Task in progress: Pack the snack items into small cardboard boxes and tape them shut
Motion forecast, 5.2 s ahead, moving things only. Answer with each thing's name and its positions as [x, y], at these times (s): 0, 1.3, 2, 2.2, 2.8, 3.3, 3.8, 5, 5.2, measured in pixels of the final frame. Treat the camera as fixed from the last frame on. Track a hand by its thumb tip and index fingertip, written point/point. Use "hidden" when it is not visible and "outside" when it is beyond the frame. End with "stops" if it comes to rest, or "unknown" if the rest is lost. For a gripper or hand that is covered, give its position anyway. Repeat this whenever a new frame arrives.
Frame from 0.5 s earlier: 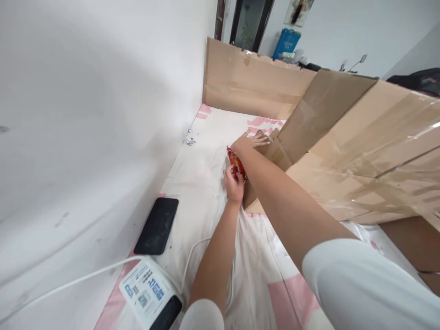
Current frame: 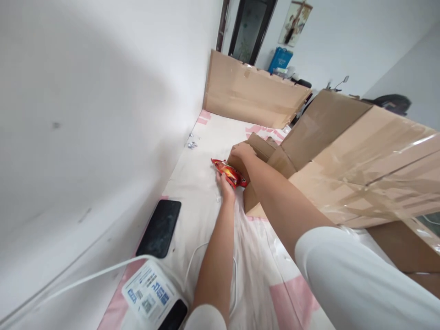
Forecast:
red snack bag: hidden outside [413, 327] [380, 311] [378, 315] hidden hidden hidden hidden
small cardboard box: [253, 154] [403, 325] outside outside outside [388, 315] hidden [353, 311] [353, 311]
right hand: [233, 155]/[241, 148] outside/[319, 303] outside outside outside [389, 325]/[380, 293] [401, 280]/[387, 269] [354, 243]/[369, 253] [362, 251]/[381, 268]

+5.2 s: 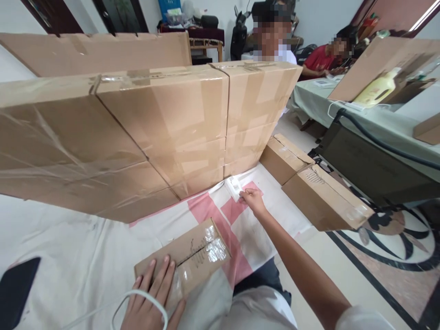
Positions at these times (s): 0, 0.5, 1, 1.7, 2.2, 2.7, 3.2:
small cardboard box: [184, 263] [184, 263] [180, 270] [187, 263] [187, 263] [191, 252] [193, 250]
strip of clear tape: hidden [242, 195] [249, 200] [214, 282] [219, 246] [215, 246] [214, 242]
left hand: [176, 292]/[173, 264] [176, 292]/[173, 263] [162, 295]/[167, 268] outside/[216, 276] [197, 273]/[202, 278] [214, 255]/[209, 251] [215, 245]/[205, 219]
right hand: [238, 191]/[249, 198] [242, 195]/[245, 206] [248, 205]/[251, 215] [218, 295]/[220, 299] [231, 240]/[233, 223] [220, 245]/[209, 236] [221, 243]/[211, 223]

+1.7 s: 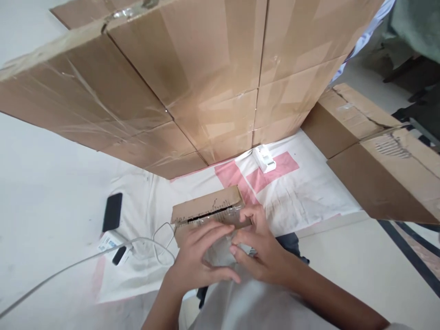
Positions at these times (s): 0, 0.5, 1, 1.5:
small cardboard box: [208, 216] [208, 216] [214, 208] [216, 208]
strip of clear tape: [232, 236] [240, 209] [236, 208] [236, 205]
left hand: [241, 278]/[234, 231] [217, 225]/[221, 230] [235, 215]/[230, 211] [237, 207]/[229, 184]
right hand: [235, 246]/[236, 249] [253, 206]/[256, 191] [242, 208]/[231, 199] [242, 207]/[234, 188]

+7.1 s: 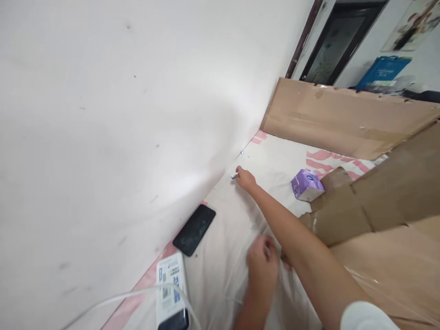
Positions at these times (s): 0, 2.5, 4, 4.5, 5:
small white label sticker: [234, 178] [288, 249] [256, 234] [255, 233] [264, 245]
left hand: [264, 238]/[264, 238] [256, 242]/[247, 221] [257, 237]/[253, 231] [260, 238]/[255, 235] [256, 241]/[251, 241]
right hand: [238, 177]/[236, 175] [295, 253]/[292, 246] [266, 245]/[266, 241] [264, 240]/[263, 241] [290, 263]/[291, 262]

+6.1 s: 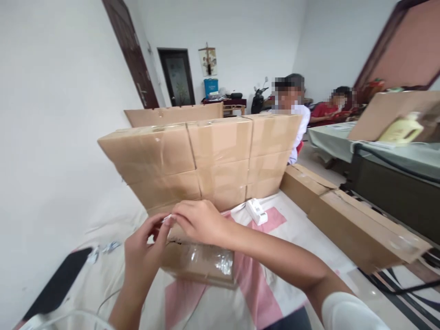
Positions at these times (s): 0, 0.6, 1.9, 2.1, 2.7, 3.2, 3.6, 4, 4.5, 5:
small white label sticker: [168, 218] [203, 243] [223, 289] [227, 296] [233, 307] [236, 318] [229, 300] [230, 305] [234, 306] [242, 272]
left hand: [171, 219]/[168, 218] [203, 253]/[198, 244] [213, 295]/[221, 288] [217, 302]/[226, 305] [223, 317]/[221, 298] [223, 299]/[224, 308] [218, 293]/[221, 301] [224, 295]/[225, 303] [231, 306]/[229, 306] [178, 278]/[179, 266]
right hand: [174, 217]/[173, 220] [212, 243]/[213, 247] [234, 299]/[228, 304] [238, 300]/[237, 313] [240, 305]/[244, 313] outside/[246, 329] [246, 306]/[237, 297] [246, 313]/[241, 321] [242, 304]/[246, 313] [250, 271]/[250, 274]

